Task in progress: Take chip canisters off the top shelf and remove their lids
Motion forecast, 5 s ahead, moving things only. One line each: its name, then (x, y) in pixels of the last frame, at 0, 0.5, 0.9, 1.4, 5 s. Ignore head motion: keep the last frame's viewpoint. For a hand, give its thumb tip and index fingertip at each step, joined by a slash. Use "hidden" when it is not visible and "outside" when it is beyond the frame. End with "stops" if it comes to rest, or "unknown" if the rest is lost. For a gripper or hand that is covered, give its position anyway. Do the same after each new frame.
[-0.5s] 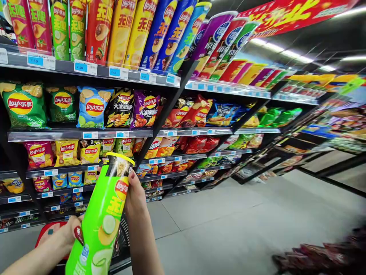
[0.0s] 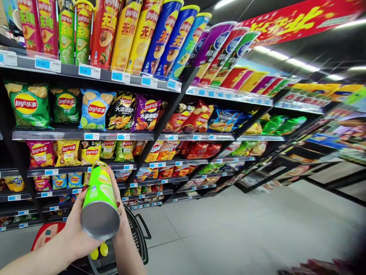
green Lay's chip canister: (100, 200) (95, 193) (98, 204) (120, 195) hidden
red Lay's chip canister: (105, 34) (105, 34) (105, 34) (105, 34) (112, 16)
left hand: (90, 188)/(111, 197) (92, 196)/(102, 193) (93, 205)/(104, 219) (99, 212)/(97, 188) (112, 45)/(91, 30)

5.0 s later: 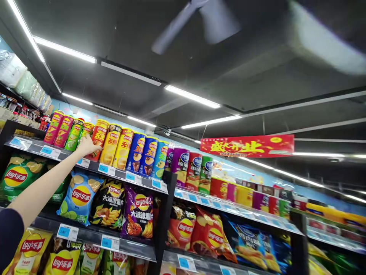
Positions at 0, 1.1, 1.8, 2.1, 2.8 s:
red Lay's chip canister: (98, 139) outside outside outside outside
left hand: (101, 148)/(90, 136) outside outside outside outside

